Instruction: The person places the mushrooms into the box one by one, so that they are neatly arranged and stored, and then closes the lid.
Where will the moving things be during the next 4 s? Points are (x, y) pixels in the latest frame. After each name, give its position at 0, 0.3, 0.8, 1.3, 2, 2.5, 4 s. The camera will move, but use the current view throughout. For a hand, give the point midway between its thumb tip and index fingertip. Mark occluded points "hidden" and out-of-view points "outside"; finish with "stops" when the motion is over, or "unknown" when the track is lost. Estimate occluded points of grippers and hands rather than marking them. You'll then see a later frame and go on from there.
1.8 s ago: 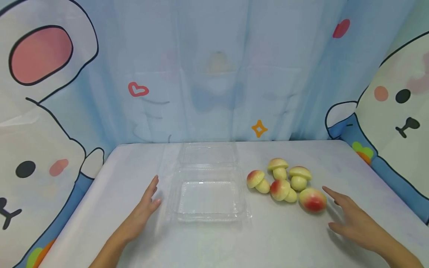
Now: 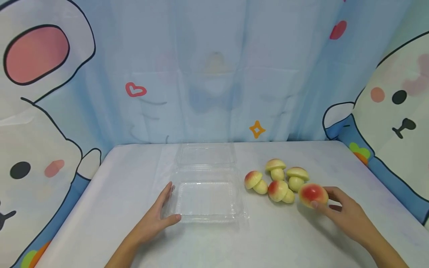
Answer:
yellow toy mushroom with red-tipped cap: (314, 196) (312, 194) (301, 189) (283, 183) (258, 178) (244, 176) (214, 173)
right hand: (322, 193) (320, 191) (308, 185) (291, 179) (268, 174) (255, 173) (226, 172)

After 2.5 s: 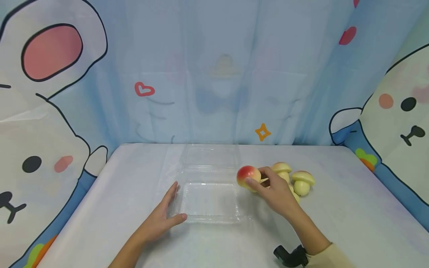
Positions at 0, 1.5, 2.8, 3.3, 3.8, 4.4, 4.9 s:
yellow toy mushroom with red-tipped cap: (250, 178) (220, 174) (201, 182) (196, 184) stops
right hand: (260, 175) (231, 174) (213, 180) (208, 182) (207, 180) (208, 180) (212, 182)

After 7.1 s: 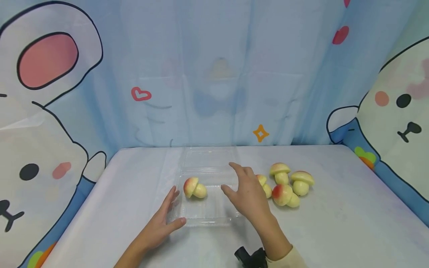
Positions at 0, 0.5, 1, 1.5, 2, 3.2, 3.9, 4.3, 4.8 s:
right hand: (239, 174) (248, 170) (259, 167) (271, 167) (282, 170) (292, 184) (295, 190) stops

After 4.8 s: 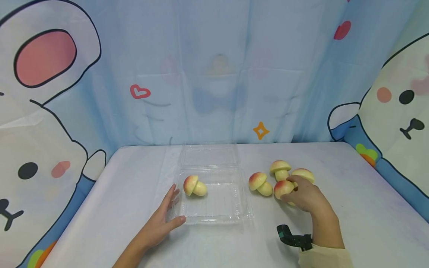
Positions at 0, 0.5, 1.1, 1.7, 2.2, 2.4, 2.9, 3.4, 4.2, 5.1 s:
yellow toy mushroom with red-tipped cap: (286, 191) (288, 189) (289, 184) (286, 180) (282, 177) (281, 177) (276, 174) (272, 174) (263, 173) (255, 173)
right hand: (295, 186) (297, 183) (297, 179) (294, 176) (291, 174) (289, 173) (283, 171) (279, 171) (271, 170) (263, 170)

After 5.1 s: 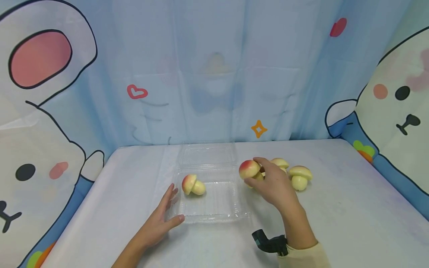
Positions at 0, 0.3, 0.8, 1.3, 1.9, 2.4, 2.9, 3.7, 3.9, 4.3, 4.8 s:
yellow toy mushroom with red-tipped cap: (252, 171) (247, 170) (243, 171) (238, 170) (231, 170) (225, 170) (223, 172) (216, 175) (215, 176) (212, 178) (211, 180)
right hand: (261, 168) (257, 168) (252, 168) (248, 167) (241, 168) (236, 167) (233, 168) (227, 172) (225, 172) (224, 174) (222, 176)

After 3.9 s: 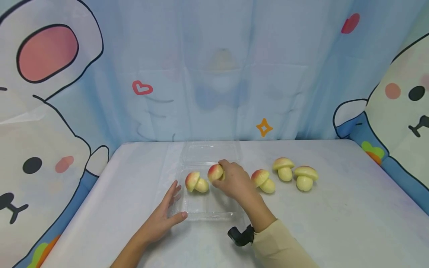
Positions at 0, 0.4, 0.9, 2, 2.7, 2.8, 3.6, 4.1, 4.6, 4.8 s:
yellow toy mushroom with red-tipped cap: (219, 174) (216, 176) (214, 178) (212, 181) stops
right hand: (229, 171) (227, 173) (226, 175) (225, 176) (232, 173) (233, 172) (251, 167) (266, 165) (271, 166) (271, 167)

